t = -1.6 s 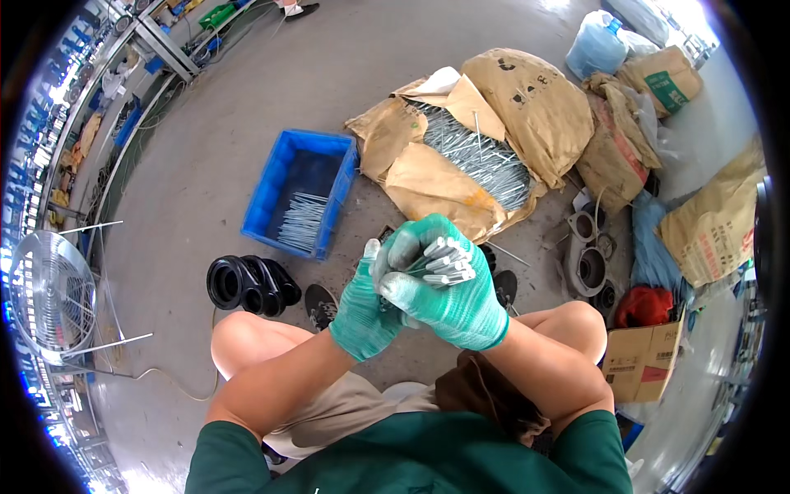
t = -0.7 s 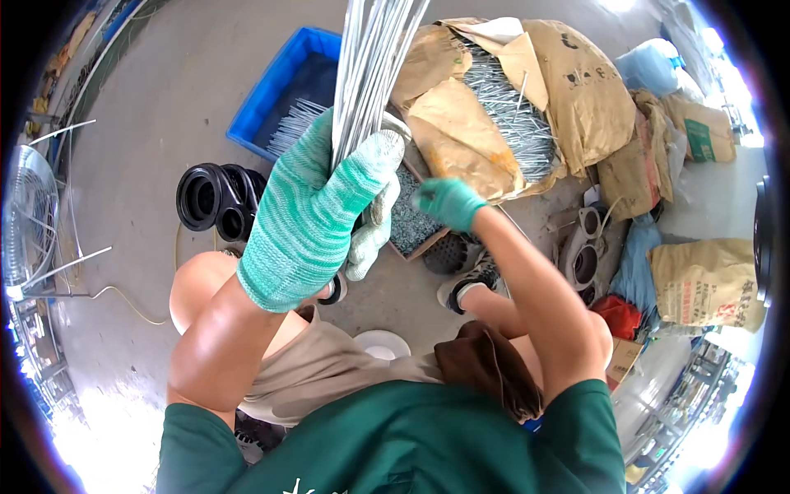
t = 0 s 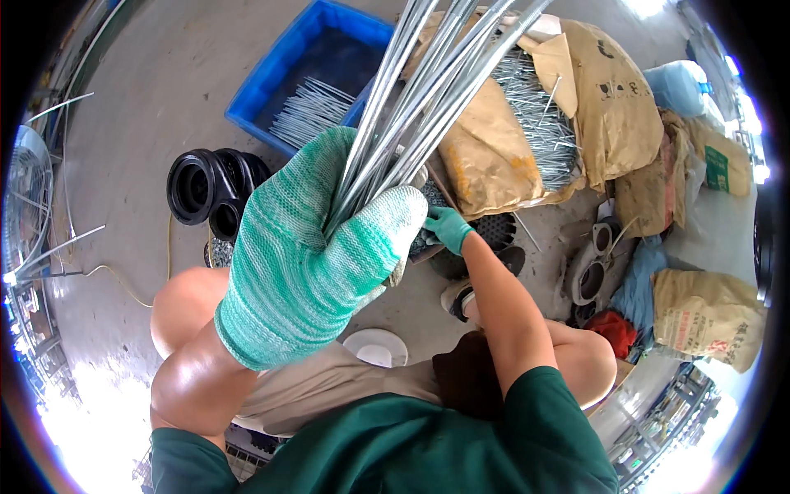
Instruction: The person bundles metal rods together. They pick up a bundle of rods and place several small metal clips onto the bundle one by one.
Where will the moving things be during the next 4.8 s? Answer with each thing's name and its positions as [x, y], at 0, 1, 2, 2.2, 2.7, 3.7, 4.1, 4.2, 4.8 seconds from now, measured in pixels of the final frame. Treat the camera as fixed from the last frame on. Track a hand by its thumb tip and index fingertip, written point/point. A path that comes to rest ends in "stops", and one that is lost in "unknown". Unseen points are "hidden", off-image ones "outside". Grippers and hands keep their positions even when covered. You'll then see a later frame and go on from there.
bundle of metal rods: [401, 123] [461, 219] [451, 257] [452, 260] [447, 257] [453, 263] [465, 260] stops
handful of small metal clips: hidden hidden [637, 326] [631, 322] [625, 313] [612, 294] [611, 305] [611, 308] [609, 323]
left hand: [403, 182]/[397, 161] [440, 296]/[436, 272] [423, 325]/[433, 306] [428, 318]/[431, 311] [438, 313]/[429, 312] [438, 327]/[434, 321] [448, 311]/[443, 300] [451, 312]/[447, 296] [451, 321]/[447, 292]
right hand: [420, 219]/[417, 219] [567, 249]/[552, 238] [664, 293]/[633, 291] [657, 289]/[630, 276] [606, 251]/[572, 234] [643, 263]/[594, 258] [615, 265]/[597, 247] [615, 266]/[593, 242] [632, 271]/[611, 251]

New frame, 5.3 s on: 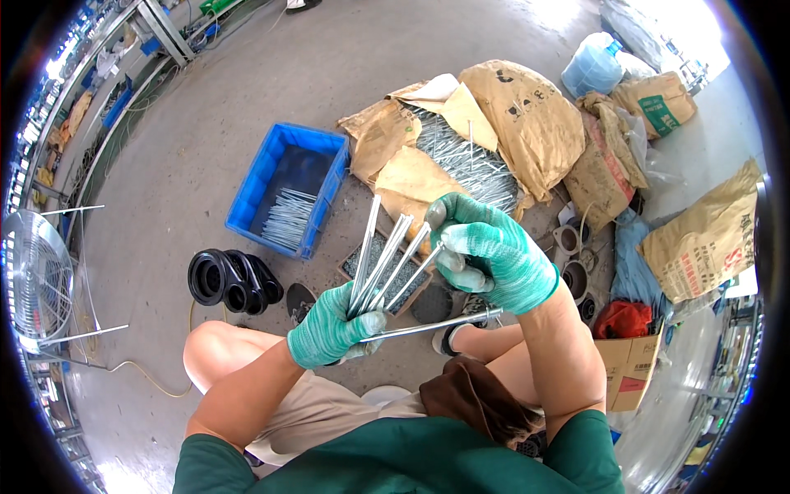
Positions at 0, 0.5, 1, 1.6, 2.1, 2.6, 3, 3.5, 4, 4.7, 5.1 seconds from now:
bundle of metal rods: [385, 274] [387, 273] [390, 277] [388, 281] [390, 289] [394, 292] [392, 290] [391, 291] [381, 284] [385, 287] [392, 295]
left hand: [385, 317]/[383, 308] [374, 303]/[384, 313] [377, 304]/[382, 303] [379, 310]/[383, 306] [380, 322]/[385, 316] [380, 326]/[386, 318] [379, 325]/[384, 318] [379, 324]/[385, 319] [372, 316]/[381, 312] [371, 321]/[380, 321] [376, 327]/[385, 324]
right hand: [454, 228]/[437, 223] [471, 235]/[455, 234] [467, 220]/[446, 219] [464, 224]/[443, 229] [463, 223]/[446, 226] [454, 232]/[432, 238] [452, 231]/[431, 242] [462, 225]/[439, 234] [464, 232]/[442, 237] [460, 228]/[441, 234] [454, 238]/[433, 245]

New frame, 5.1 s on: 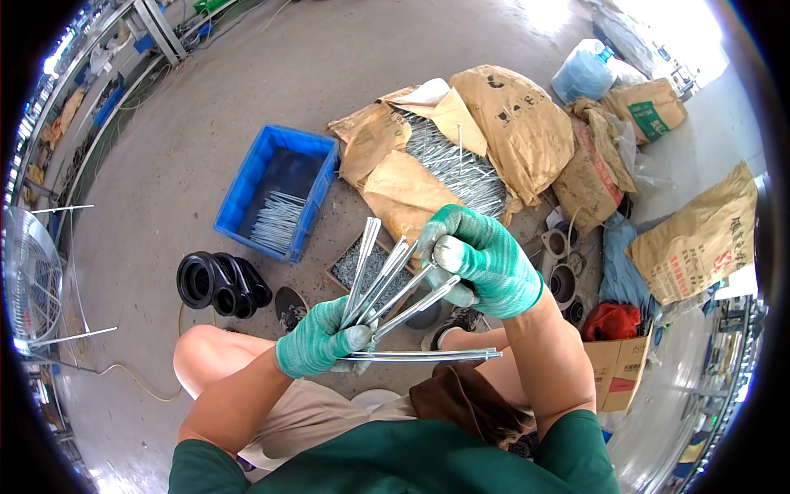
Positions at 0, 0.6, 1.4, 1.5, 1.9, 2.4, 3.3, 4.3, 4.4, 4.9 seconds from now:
left hand: [368, 331]/[376, 328] [369, 331]/[377, 327] [364, 322]/[373, 313] [364, 321]/[372, 313] [362, 319]/[367, 309] [366, 320]/[369, 312] [361, 318]/[365, 303] [357, 316]/[366, 308] stops
right hand: [446, 243]/[425, 249] [447, 222]/[429, 225] [441, 249]/[425, 247] [450, 233]/[433, 237] [443, 241]/[426, 242] [442, 238]/[429, 241] [433, 237]/[405, 236] [428, 241]/[406, 234] [424, 238]/[404, 231] [431, 221]/[410, 222]

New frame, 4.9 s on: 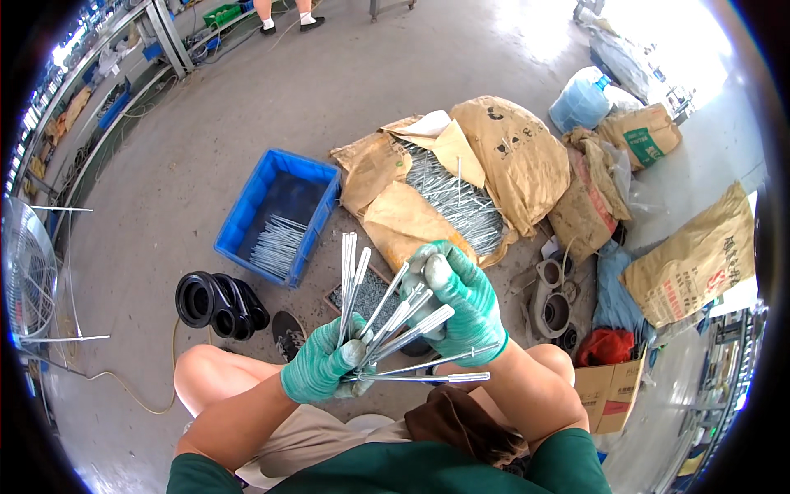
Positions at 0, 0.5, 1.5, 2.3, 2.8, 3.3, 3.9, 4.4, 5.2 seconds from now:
bundle of metal rods: [385, 327] [393, 336] [386, 337] [397, 340] [396, 343] [394, 342] [395, 343] [398, 341] [404, 343]
left hand: [357, 346]/[372, 337] [367, 357]/[373, 345] [352, 347]/[366, 347] [366, 346]/[379, 360] [373, 350]/[385, 355] [367, 346]/[374, 356] [368, 345]/[379, 362] [374, 347]/[383, 362] [382, 350]/[392, 363]
right hand: [435, 259]/[414, 259] [428, 261]/[402, 271] [417, 284]/[402, 284] [415, 267]/[405, 261] [411, 281]/[390, 283] [445, 267]/[427, 265] [436, 267]/[427, 259] [421, 279]/[416, 268] [432, 267]/[421, 267]

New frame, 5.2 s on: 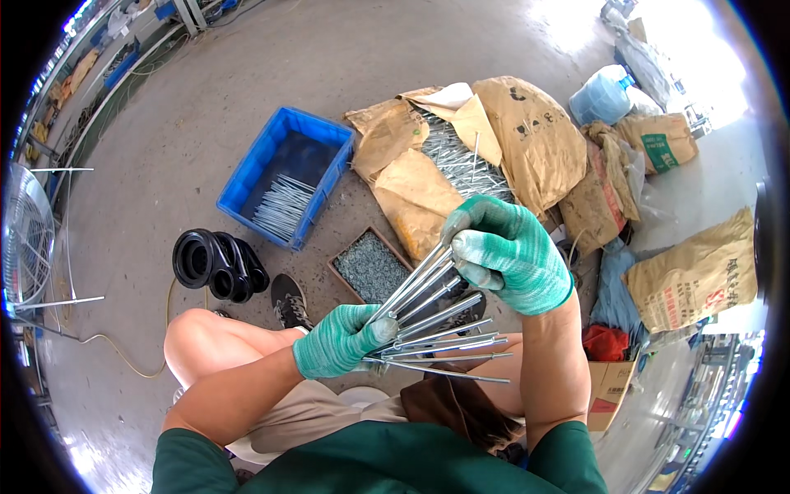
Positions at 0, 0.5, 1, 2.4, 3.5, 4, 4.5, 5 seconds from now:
bundle of metal rods: [417, 316] [419, 322] [419, 327] [359, 254] [384, 257] [355, 232] [375, 225] [413, 255]
left hand: [394, 321]/[401, 336] [384, 317]/[398, 339] [386, 318]/[403, 340] [312, 257]/[347, 283] [361, 275]/[371, 279] [321, 239]/[344, 256] [362, 277]/[368, 250] [295, 225]/[388, 223]
right hand: [463, 235]/[450, 234] [476, 231]/[457, 229] [457, 245]/[433, 246] [419, 195]/[405, 207] [456, 166]/[429, 184] [449, 212]/[432, 198] [383, 260]/[364, 184] [395, 244]/[391, 222]

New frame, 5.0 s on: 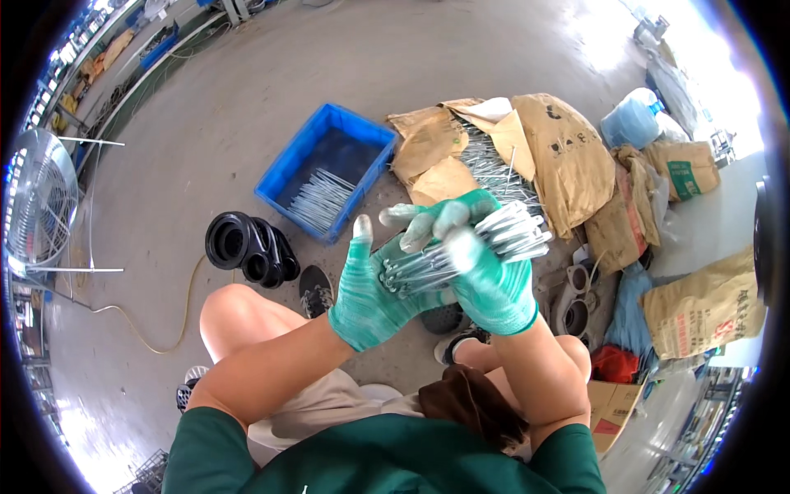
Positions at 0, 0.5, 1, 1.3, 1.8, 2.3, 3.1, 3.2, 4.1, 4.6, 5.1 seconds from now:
bundle of metal rods: [463, 251] [464, 249] [460, 253] [456, 256] [459, 260] [462, 246] [458, 254] [455, 220] [347, 166] [343, 194] [338, 198]
left hand: [348, 215]/[436, 222] [345, 212]/[419, 206] [347, 211]/[408, 206] [344, 207]/[425, 206] [347, 211]/[412, 211] [353, 213]/[417, 211] [379, 223]/[439, 239] [404, 236]/[447, 265] [324, 156]/[329, 135] [314, 166]/[321, 143] [348, 184]/[355, 157]
right hand: [457, 237]/[453, 217] [444, 265]/[436, 190] [480, 223]/[462, 254] [441, 254]/[432, 183] [478, 241]/[458, 269] [477, 225]/[450, 202] [424, 244]/[422, 244] [450, 190]/[435, 210] [337, 171]/[341, 161] [350, 182]/[353, 179] [352, 196]/[352, 191]

